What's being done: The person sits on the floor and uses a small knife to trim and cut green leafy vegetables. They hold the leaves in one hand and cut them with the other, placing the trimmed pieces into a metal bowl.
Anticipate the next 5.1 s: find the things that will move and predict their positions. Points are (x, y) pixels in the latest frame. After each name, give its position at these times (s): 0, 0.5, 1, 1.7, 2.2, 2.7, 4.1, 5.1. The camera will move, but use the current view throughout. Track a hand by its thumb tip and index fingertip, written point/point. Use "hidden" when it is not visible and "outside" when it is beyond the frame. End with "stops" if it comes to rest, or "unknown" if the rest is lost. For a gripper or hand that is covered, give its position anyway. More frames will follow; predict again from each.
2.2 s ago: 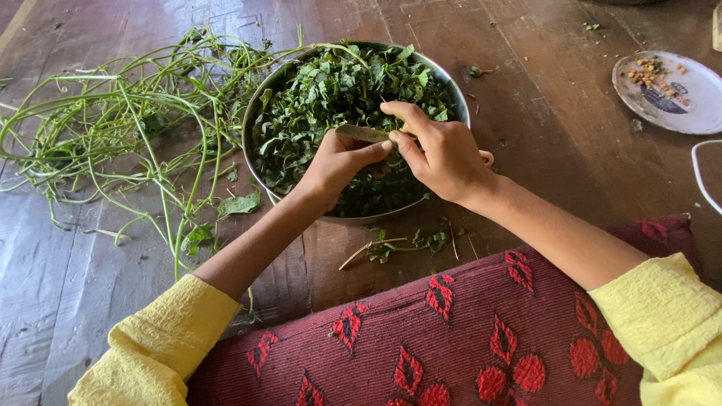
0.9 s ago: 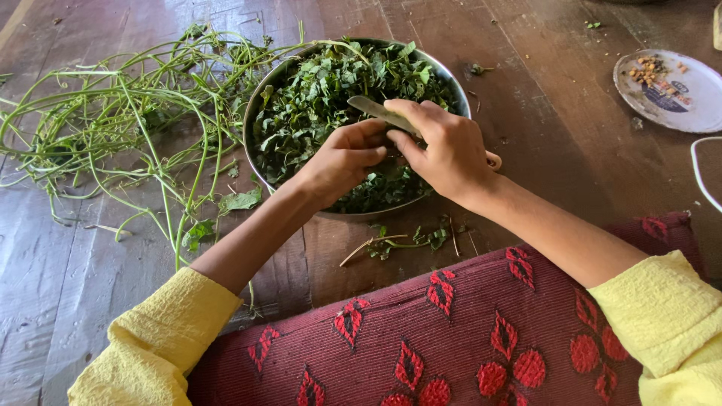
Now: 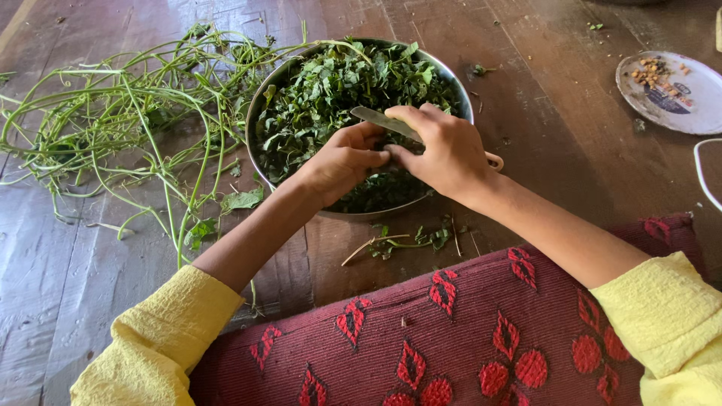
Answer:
small knife: (395, 125) (389, 122) (377, 127) (391, 129) (397, 132) (402, 103) (389, 120) (378, 121)
handful of green leaves: (385, 144) (386, 139) (393, 135) (386, 135) (383, 136) (366, 140) (378, 134) (388, 127)
left hand: (385, 154)/(398, 128) (380, 139)/(388, 130) (382, 133)/(390, 139) (381, 134)/(385, 146) (375, 134)/(372, 146) (376, 141)/(375, 140) (385, 145)/(387, 133) (375, 131)/(384, 135)
right hand: (391, 148)/(390, 112) (379, 153)/(385, 116) (383, 149)/(378, 123) (395, 133)/(384, 134) (400, 130)/(393, 138) (405, 117)/(402, 95) (387, 138)/(390, 121) (390, 134)/(395, 125)

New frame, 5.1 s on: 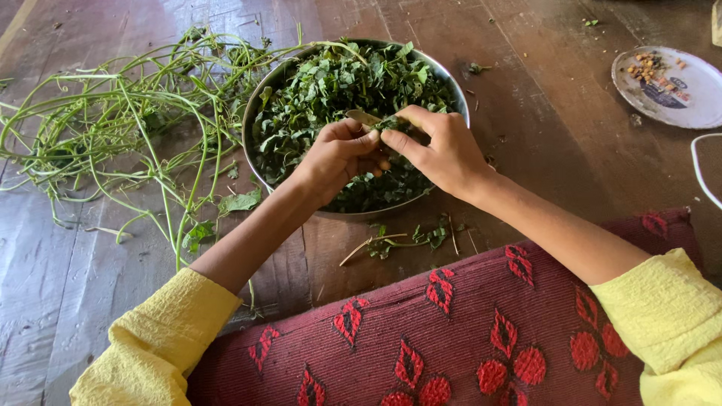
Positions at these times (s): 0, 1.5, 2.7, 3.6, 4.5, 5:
small knife: (375, 122) (404, 112) (375, 120) (392, 107) (368, 125) (372, 112)
left hand: (372, 132)/(381, 136) (392, 154)/(370, 98) (369, 137)/(378, 127) (374, 140)/(372, 132) (368, 140)/(373, 132) (369, 136)/(373, 120)
right hand: (387, 135)/(392, 126) (394, 139)/(396, 128) (386, 136)/(400, 133) (394, 123)/(405, 135) (385, 135)/(401, 142) (373, 150)/(394, 128)

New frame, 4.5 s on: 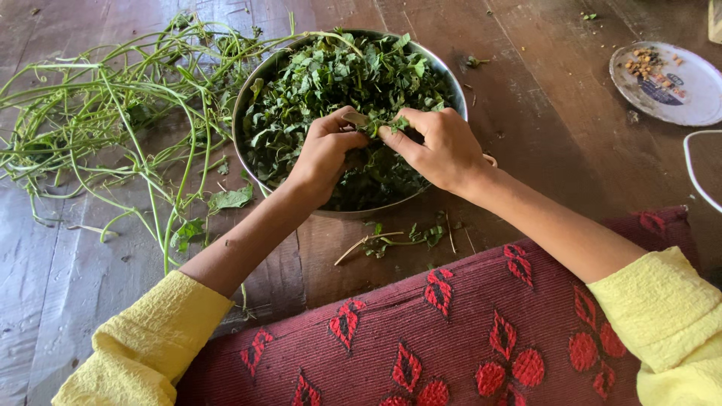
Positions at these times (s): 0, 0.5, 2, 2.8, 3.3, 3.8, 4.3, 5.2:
small knife: (363, 121) (368, 107) (409, 124) (387, 132) (375, 103) (357, 110) (372, 101) (367, 128)
handful of green leaves: (378, 127) (377, 129) (376, 147) (374, 151) (370, 125) (367, 127) (373, 123) (374, 138)
left hand: (363, 136)/(368, 127) (364, 132)/(369, 115) (373, 166)/(363, 126) (384, 168)/(388, 136) (367, 139)/(371, 125) (366, 139)/(371, 122) (364, 144)/(365, 124) (369, 145)/(370, 129)
right hand: (381, 131)/(398, 138) (369, 147)/(391, 124) (387, 155)/(425, 107) (387, 147)/(390, 106) (370, 145)/(395, 113) (374, 139)/(379, 119) (387, 117)/(387, 114) (395, 137)/(383, 139)

